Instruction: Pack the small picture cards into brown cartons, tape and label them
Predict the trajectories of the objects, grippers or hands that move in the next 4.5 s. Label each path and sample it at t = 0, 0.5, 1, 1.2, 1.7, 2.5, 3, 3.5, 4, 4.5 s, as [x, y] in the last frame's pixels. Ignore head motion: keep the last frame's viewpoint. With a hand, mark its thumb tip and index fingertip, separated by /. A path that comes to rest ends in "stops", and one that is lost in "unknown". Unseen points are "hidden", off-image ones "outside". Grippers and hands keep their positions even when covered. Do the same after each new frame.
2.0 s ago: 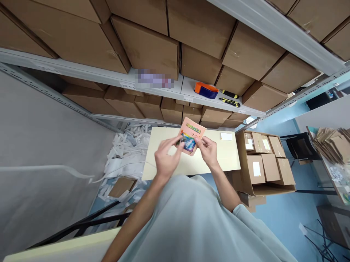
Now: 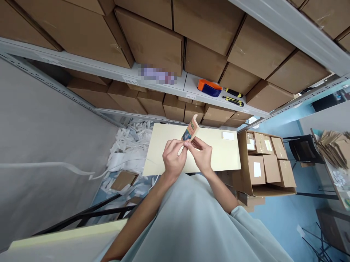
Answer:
small pink picture card: [190, 130] [191, 139] [197, 128] [192, 129] [192, 133] [188, 137] [181, 140] [167, 136] [165, 134] [164, 134]
left hand: [188, 142]/[190, 142] [184, 142]/[182, 141] [190, 140]/[190, 139] [193, 143]/[194, 140] [186, 139]/[185, 138] [179, 137]/[180, 137] [171, 140]/[169, 137] [158, 141]/[159, 136] unknown
right hand: [186, 141]/[185, 136] [199, 139]/[195, 140] [193, 142]/[193, 138] [196, 139]/[193, 138] [201, 135]/[201, 132] [197, 139]/[193, 138] [188, 139]/[188, 138] [171, 138]/[169, 135] [163, 141]/[164, 141] [129, 147]/[131, 147]

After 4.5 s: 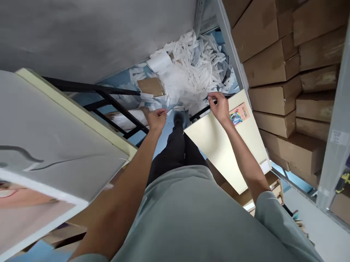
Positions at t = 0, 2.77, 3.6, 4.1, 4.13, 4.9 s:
long translucent foam sheet: [179, 86] [164, 81] [211, 132] [247, 173] [247, 174] [226, 151]
left hand: [166, 113]/[168, 110] [149, 78]/[155, 82] [207, 153]/[210, 142] [256, 188]/[255, 179] [257, 189]/[256, 181] [237, 169]/[234, 165]
right hand: [207, 96]/[206, 95] [170, 66]/[179, 75] [296, 176]/[261, 156] [293, 221]/[283, 207] [291, 221]/[281, 208] [254, 177]/[253, 178]

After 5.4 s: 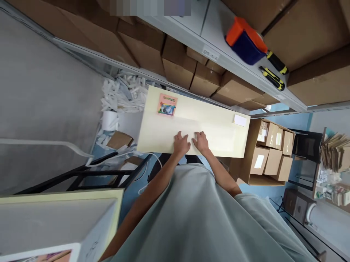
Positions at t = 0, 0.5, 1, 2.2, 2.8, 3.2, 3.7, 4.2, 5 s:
small pink picture card: [167, 105] [167, 106] hidden [224, 138] [223, 137] [224, 137] [214, 137] stops
long translucent foam sheet: [178, 133] [172, 135] [186, 131] [186, 131] [190, 133] [191, 133] [185, 133] stops
yellow and black utility knife: [272, 78] [272, 78] [272, 78] [272, 78] [272, 78] [272, 78] [272, 78] [272, 78] [261, 86]
left hand: [189, 143]/[189, 136] [164, 111]/[162, 107] unknown
right hand: [194, 139]/[195, 134] [192, 141]/[194, 136] [191, 139]/[194, 134] [232, 142]/[229, 143] [231, 141]/[229, 142] [229, 142]/[228, 141] [221, 141]/[219, 138] [224, 136]/[223, 130] [258, 93]/[259, 85]

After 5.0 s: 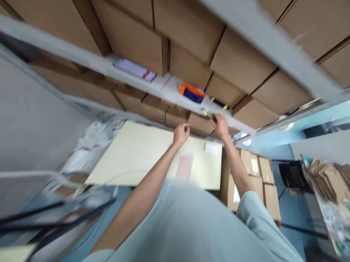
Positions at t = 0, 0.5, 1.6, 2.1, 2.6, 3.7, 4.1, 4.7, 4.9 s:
small pink picture card: [184, 167] [184, 167] [184, 167] [184, 167] [184, 167] [184, 167] [184, 167] [184, 167] [192, 164]
yellow and black utility knife: [209, 115] [194, 162] [181, 161] [177, 176] [180, 186] [221, 109] stops
left hand: [188, 128]/[190, 126] [174, 159]/[176, 158] [178, 153]/[174, 156] unknown
right hand: [210, 121]/[211, 115] [191, 163]/[194, 161] [179, 164]/[181, 162] [176, 181]/[178, 176] [181, 194]/[182, 188] [221, 120]/[220, 115] [206, 165]/[207, 170] [207, 165]/[206, 167] [191, 168]/[190, 167]

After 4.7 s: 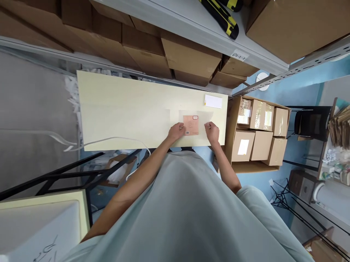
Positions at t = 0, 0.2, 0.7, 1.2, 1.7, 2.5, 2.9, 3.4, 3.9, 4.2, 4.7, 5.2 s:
small pink picture card: [191, 125] [189, 122] [188, 125] [186, 125] [125, 114] [94, 116] [108, 113] [116, 112] [110, 111] [92, 105] [79, 96] [91, 97]
small translucent foam piece: [194, 124] [189, 123] [188, 125] [186, 126] [127, 114] [98, 117] [110, 112] [118, 113] [111, 111] [94, 106] [81, 98] [92, 97]
left hand: [184, 127]/[185, 126] [185, 122]/[186, 127] [180, 125]/[180, 124] [164, 120]/[165, 120] [92, 116]/[109, 115] [62, 127]/[92, 118] [50, 116]/[85, 108] [72, 112]/[79, 112] [54, 112]/[81, 108] [27, 95]/[65, 113] [43, 103]/[55, 101] [70, 109]/[72, 98]
right hand: [206, 125]/[204, 127] [187, 128]/[186, 127] [191, 125]/[195, 124] [185, 126]/[190, 126] [118, 120]/[133, 115] [61, 120]/[88, 119] [87, 118]/[109, 115] [113, 114]/[117, 114] [108, 111]/[118, 110] [78, 102]/[107, 119] [73, 100]/[79, 94] [81, 99]/[90, 97]

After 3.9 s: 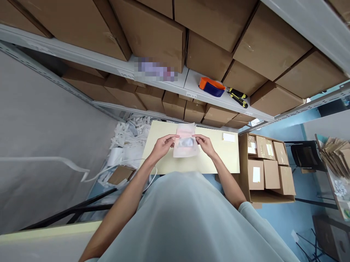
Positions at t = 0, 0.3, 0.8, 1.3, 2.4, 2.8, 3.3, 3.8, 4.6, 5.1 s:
small pink picture card: [185, 140] [175, 138] [158, 135] stops
small translucent foam piece: [185, 140] [176, 139] [158, 136] stops
brown carton with white label: hidden hidden hidden hidden hidden hidden hidden outside [207, 160] [201, 140]
left hand: [178, 139]/[178, 138] [167, 133]/[167, 142] [148, 138]/[150, 137] [150, 142]/[152, 136] outside outside unknown
right hand: [193, 139]/[193, 139] [180, 135]/[183, 145] [161, 136]/[162, 133] [159, 136]/[161, 135] outside unknown

